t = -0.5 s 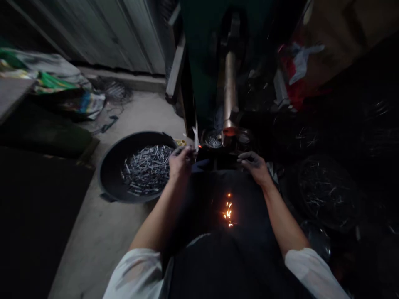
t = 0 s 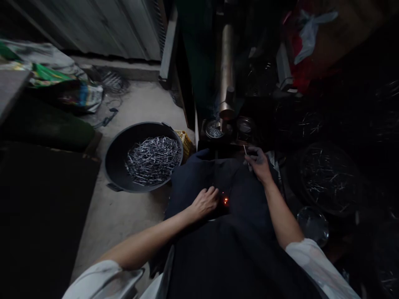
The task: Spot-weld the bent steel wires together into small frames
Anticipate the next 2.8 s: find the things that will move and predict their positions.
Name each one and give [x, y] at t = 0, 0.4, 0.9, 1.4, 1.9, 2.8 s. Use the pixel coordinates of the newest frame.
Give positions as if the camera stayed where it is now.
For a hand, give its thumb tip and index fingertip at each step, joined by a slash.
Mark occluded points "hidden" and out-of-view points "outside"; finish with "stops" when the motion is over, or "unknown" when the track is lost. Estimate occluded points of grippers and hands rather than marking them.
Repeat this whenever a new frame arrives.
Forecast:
bent steel wire: [201, 141] [207, 148] [211, 147] [212, 141] [212, 137] [210, 124]
bent steel wire: [245, 151] [235, 153] [224, 151] [224, 144] [223, 140] [223, 133]
left hand: [215, 200]/[216, 201] [204, 164]/[202, 169] [217, 163]/[213, 162] [218, 157]/[215, 157] [217, 153]/[214, 153] [215, 127]/[211, 128]
right hand: [245, 155]/[248, 150] [233, 171]/[231, 160] [224, 171]/[219, 160] [224, 166]/[219, 155] [224, 162]/[219, 151] [229, 131]/[229, 135]

